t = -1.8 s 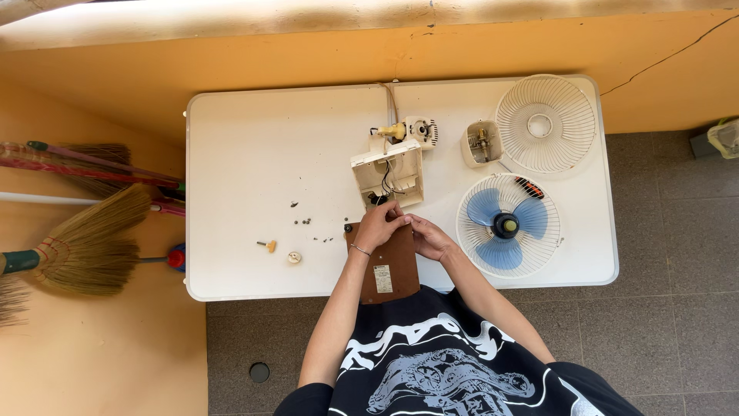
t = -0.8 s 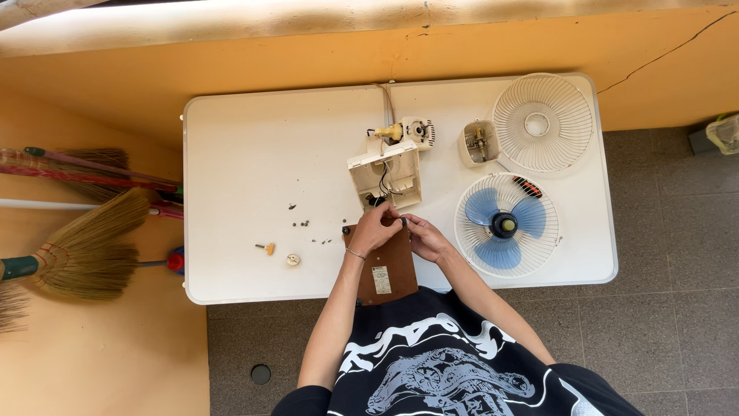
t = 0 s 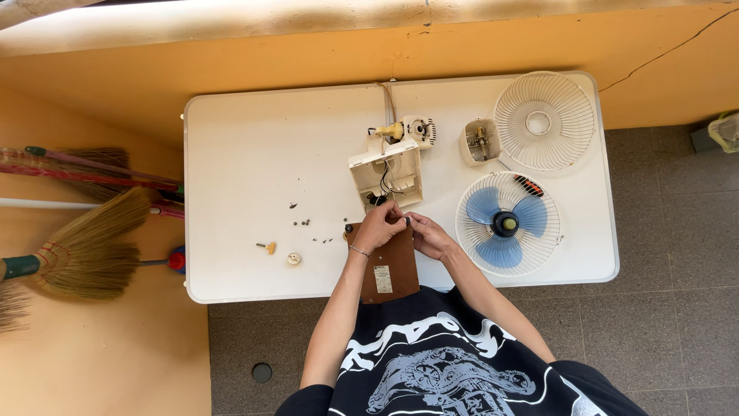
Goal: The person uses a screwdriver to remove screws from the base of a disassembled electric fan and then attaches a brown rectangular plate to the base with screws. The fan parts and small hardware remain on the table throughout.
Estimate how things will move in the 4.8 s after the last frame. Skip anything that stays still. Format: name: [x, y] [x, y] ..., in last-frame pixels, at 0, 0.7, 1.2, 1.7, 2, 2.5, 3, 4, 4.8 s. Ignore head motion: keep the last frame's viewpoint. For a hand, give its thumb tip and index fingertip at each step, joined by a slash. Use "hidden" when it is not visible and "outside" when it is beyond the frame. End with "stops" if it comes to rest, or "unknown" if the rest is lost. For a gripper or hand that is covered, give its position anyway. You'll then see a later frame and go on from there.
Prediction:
brown rectangular base plate: [385, 261] [384, 261] [381, 243] [377, 243] [380, 244] [378, 244] [372, 246] [372, 249] [377, 249]
left hand: [407, 220]/[397, 219] [405, 221]/[397, 218] [402, 200]/[395, 199] [402, 201]/[394, 200] [402, 201]/[396, 200] [399, 200]/[391, 199] [391, 201]/[385, 201] stops
right hand: [410, 218]/[402, 219] [410, 218]/[404, 221] [410, 201]/[400, 198] [407, 202]/[400, 196] [409, 198]/[399, 198] [406, 199]/[398, 197] [411, 192]/[394, 201] [416, 194]/[393, 203] [401, 206]/[395, 203]

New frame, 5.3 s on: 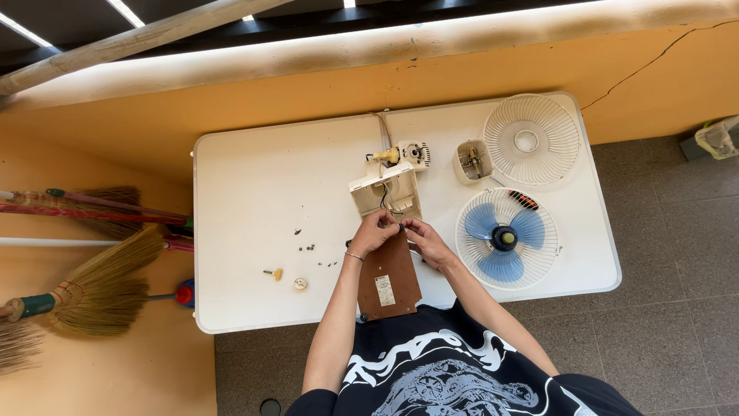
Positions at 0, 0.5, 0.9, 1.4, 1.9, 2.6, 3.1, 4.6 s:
brown rectangular base plate: [385, 272] [386, 272] [389, 274] [412, 263] [428, 253] [425, 259] [418, 263] [408, 257]
left hand: [399, 227]/[391, 226] [399, 226]/[392, 226] [402, 227]/[396, 225] [346, 220]/[348, 219] [361, 260]/[357, 257] [371, 251]/[371, 251] [378, 226]/[382, 226] [398, 231]/[403, 228]
right hand: [405, 231]/[401, 228] [408, 226]/[399, 227] [413, 225]/[400, 231] [427, 236]/[421, 229] [454, 234]/[450, 227] [448, 236]/[442, 229] [436, 237]/[431, 230] [405, 240]/[407, 234]

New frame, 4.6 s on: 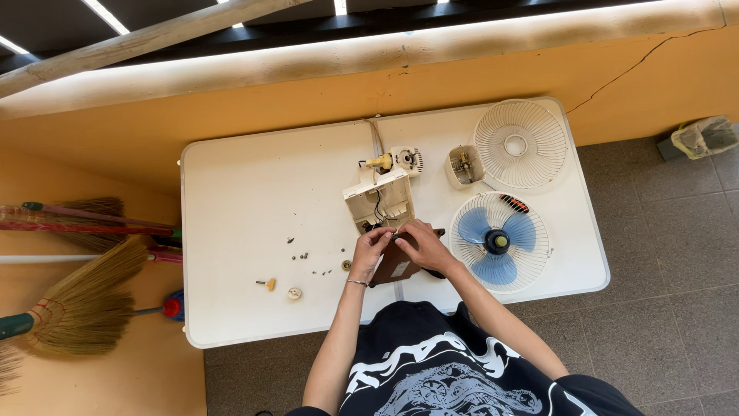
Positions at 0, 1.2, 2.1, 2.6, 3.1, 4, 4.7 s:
left hand: [390, 234]/[395, 231] [386, 242]/[389, 242] [386, 239]/[390, 245] [386, 243]/[388, 243] [385, 241]/[390, 240] [386, 244]/[388, 245] [386, 242]/[387, 247]

